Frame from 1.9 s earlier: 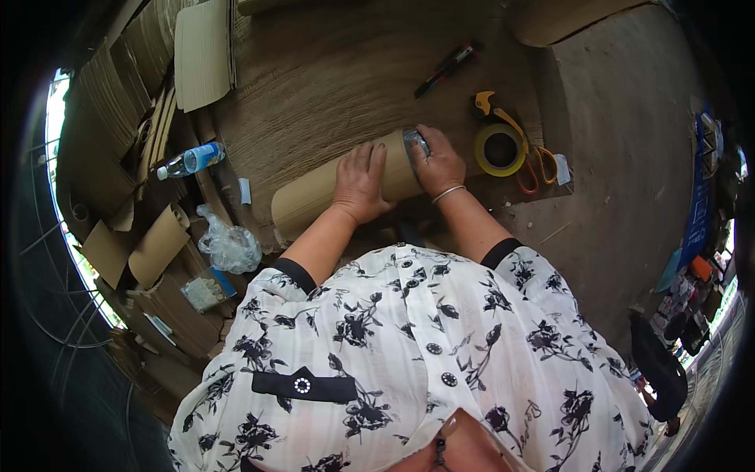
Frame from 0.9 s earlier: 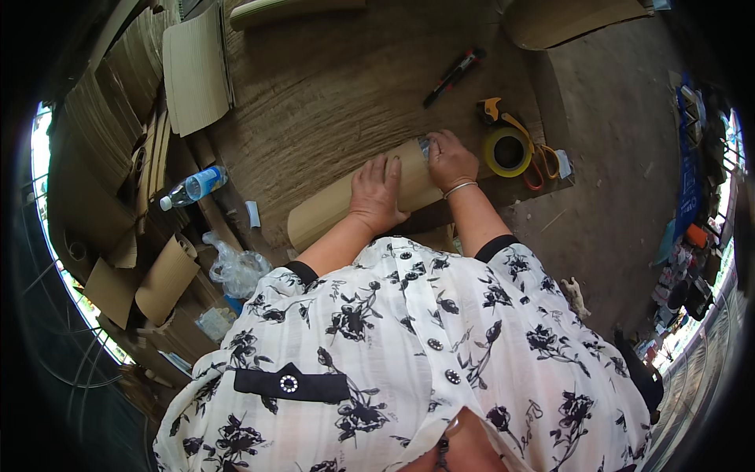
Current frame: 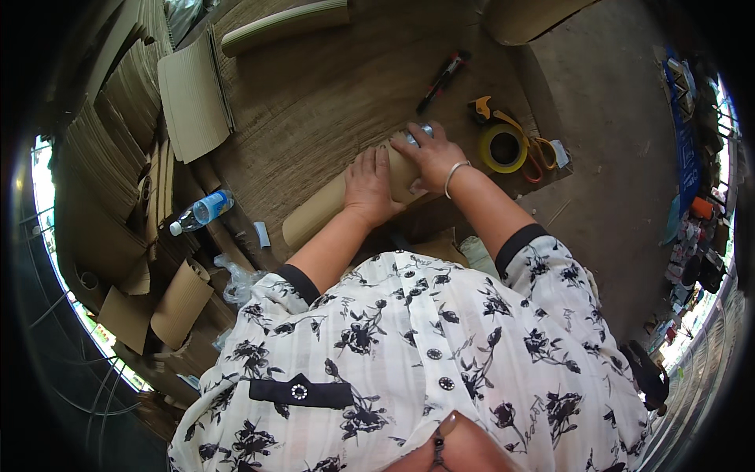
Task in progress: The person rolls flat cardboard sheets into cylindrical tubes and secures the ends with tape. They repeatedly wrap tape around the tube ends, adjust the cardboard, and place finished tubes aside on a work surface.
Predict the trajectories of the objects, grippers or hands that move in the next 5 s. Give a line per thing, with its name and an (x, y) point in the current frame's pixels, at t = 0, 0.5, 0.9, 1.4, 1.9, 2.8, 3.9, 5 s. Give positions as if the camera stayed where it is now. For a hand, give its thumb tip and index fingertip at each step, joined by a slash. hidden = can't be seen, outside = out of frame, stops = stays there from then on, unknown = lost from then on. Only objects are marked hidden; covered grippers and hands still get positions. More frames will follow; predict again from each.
rolled cardboard tube around a plastic-wrapped plant pot: (357, 189) (350, 170) (349, 170) (354, 163) (365, 202) (351, 183) (347, 187) (357, 202)
left hand: (401, 201)/(379, 147) (391, 180)/(369, 124) (387, 181)/(373, 125) (373, 164)/(361, 111) (379, 193)/(373, 152) (380, 176)/(339, 128) (366, 175)/(335, 125) (391, 197)/(375, 157)
right hand: (419, 185)/(395, 143) (412, 123)/(415, 109) (408, 111)/(404, 108) (424, 136)/(436, 120) (405, 183)/(433, 148) (355, 125)/(361, 107) (381, 142)/(384, 114) (509, 143)/(515, 121)

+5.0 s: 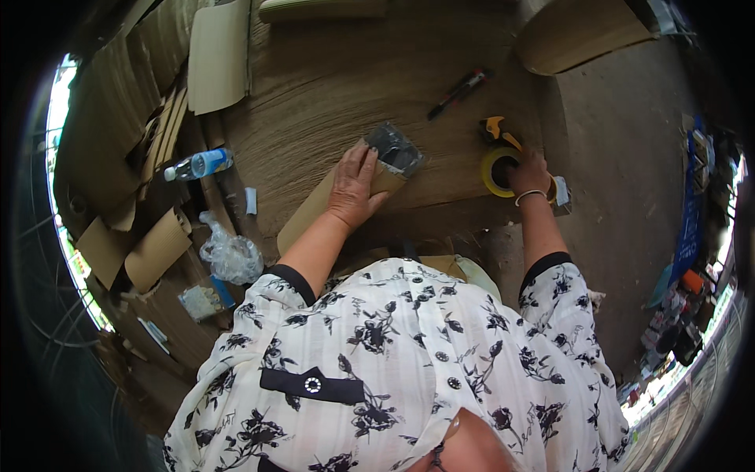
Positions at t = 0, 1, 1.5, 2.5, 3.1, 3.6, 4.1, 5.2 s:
rolled cardboard tube around a plastic-wrapped plant pot: (347, 191) (335, 202) (338, 204) (339, 200) (342, 197) (319, 155) (303, 149) (324, 176)
yellow tape dispenser with tape roll: (501, 163) (398, 162) (394, 161) (415, 195) (457, 243) (378, 152) (410, 194) (389, 169)
left hand: (382, 194)/(374, 151) (389, 185)/(388, 170) (392, 186)/(385, 168) (388, 181)/(369, 149) (390, 184)/(361, 135) (335, 131)/(325, 97) (343, 139)/(316, 91) (265, 229)/(270, 226)
right hand: (511, 168)/(523, 147) (409, 167)/(398, 126) (390, 163)/(385, 123) (423, 211)/(410, 174) (463, 269)/(456, 236) (390, 183)/(378, 148) (422, 221)/(407, 182) (409, 176)/(391, 145)

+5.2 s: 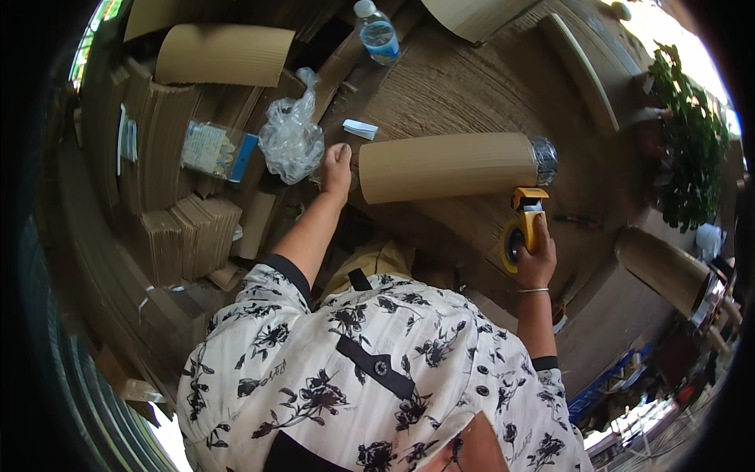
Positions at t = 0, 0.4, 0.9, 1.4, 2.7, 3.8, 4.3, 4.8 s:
rolled cardboard tube around a plastic-wrapped plant pot: (454, 166) (440, 149) (420, 156) (458, 151) (453, 148) (457, 144) (454, 144) (459, 138)
yellow tape dispenser with tape roll: (523, 229) (546, 221) (559, 213) (535, 217) (521, 205) (521, 205) (524, 202) (508, 240)
left hand: (354, 145)/(356, 145) (404, 183)/(390, 166) (438, 204)/(402, 167) (393, 175)/(372, 141) (484, 162)/(506, 121) (451, 178)/(470, 126) (493, 167)/(521, 124) (486, 165)/(519, 119)
right hand: (521, 242)/(538, 216) (552, 227)/(567, 200) (567, 224)/(582, 194) (538, 229)/(556, 202) (541, 207)/(552, 192) (548, 136)/(550, 129) (505, 224)/(533, 193) (515, 202)/(516, 197)

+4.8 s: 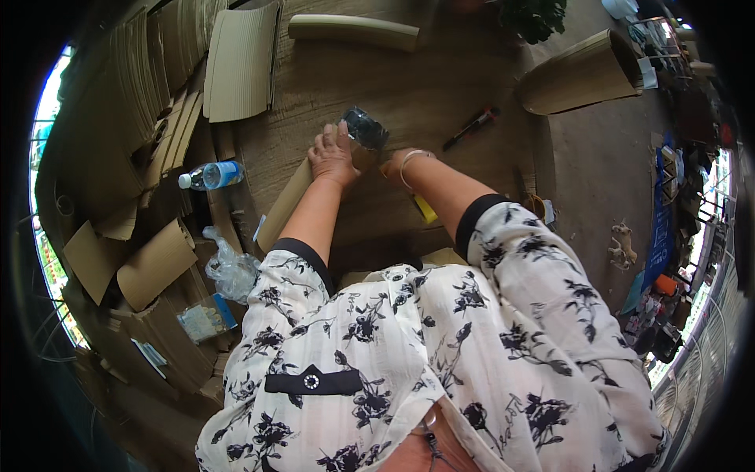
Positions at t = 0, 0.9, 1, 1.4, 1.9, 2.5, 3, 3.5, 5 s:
rolled cardboard tube around a plastic-wrapped plant pot: (319, 179) (343, 213) (348, 217) (326, 207) (333, 219) (358, 176) (356, 136) (345, 184) (311, 210)
yellow tape dispenser with tape roll: (421, 205) (486, 204) stops
left hand: (357, 172)/(340, 122) (349, 165)/(343, 147) (350, 173)/(340, 152) (334, 208)/(303, 168) (289, 279)/(297, 271) (288, 212)/(271, 179) (296, 150)/(292, 119) (289, 199)/(284, 166) (265, 260)/(265, 257)
right hand: (394, 178)/(398, 170) (358, 208)/(376, 184) (365, 220)/(377, 193) (391, 172)/(389, 155) (335, 148)/(332, 128) (375, 95)/(381, 94) (407, 79)/(376, 81) (388, 129)/(370, 120) (363, 157)/(363, 147)

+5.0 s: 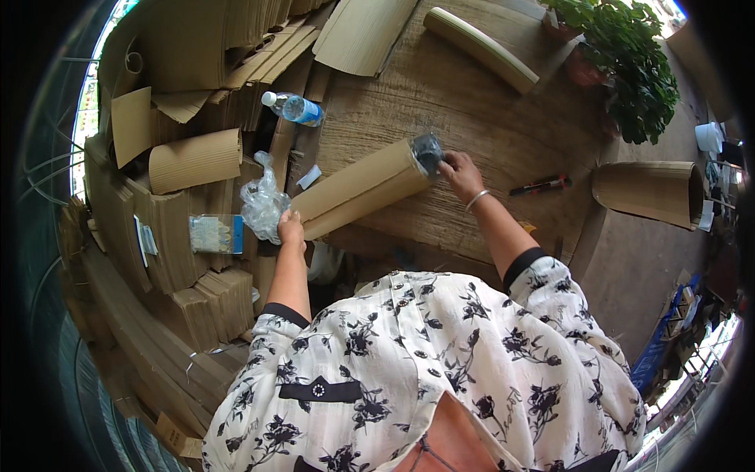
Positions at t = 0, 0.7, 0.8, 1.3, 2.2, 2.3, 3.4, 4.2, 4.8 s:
rolled cardboard tube around a plastic-wrapped plant pot: (363, 185) (352, 178) (355, 181) (353, 169) (362, 195) (364, 195) (353, 183) (347, 160) (384, 137)
left hand: (295, 209)/(295, 207) (281, 199)/(285, 206) (284, 199)/(289, 206) (287, 213)/(293, 214) (289, 215)/(295, 222) (294, 214)/(298, 220) (279, 194)/(284, 203) (278, 214)/(282, 211) (324, 204)/(310, 199)
right hand: (437, 162)/(439, 154) (407, 110)/(408, 109) (408, 110)/(410, 109) (417, 94)/(409, 97) (418, 134)/(421, 131) (419, 134)/(423, 132) (397, 120)/(404, 121) (406, 100)/(416, 104) (475, 90)/(466, 102)

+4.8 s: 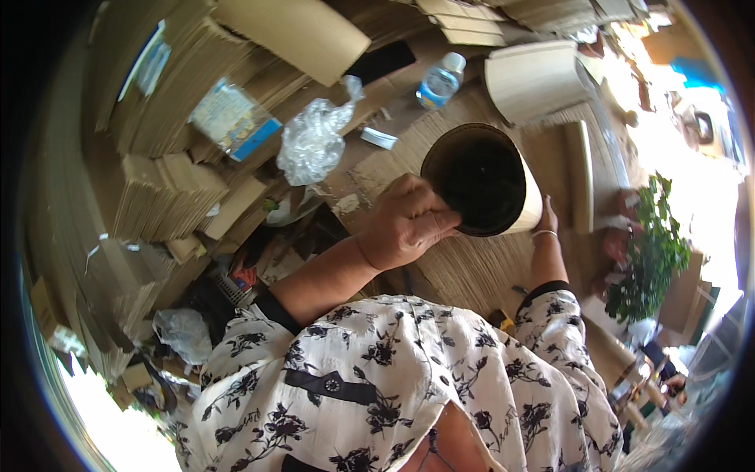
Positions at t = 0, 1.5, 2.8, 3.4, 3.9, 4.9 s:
rolled cardboard tube around a plastic-wrapped plant pot: (481, 181) (432, 233) (419, 239) (415, 235) (429, 220) (431, 212)
left hand: (451, 228)/(454, 220) (375, 174)/(367, 182) (353, 177)/(346, 182) (347, 168)/(337, 175) (367, 162)/(355, 167) (359, 161)/(350, 173)
right hand: (545, 193)/(531, 193) (512, 254)/(507, 247) (499, 259)/(494, 258) (487, 247)/(488, 247) (494, 244)/(503, 236) (505, 232)/(503, 234)

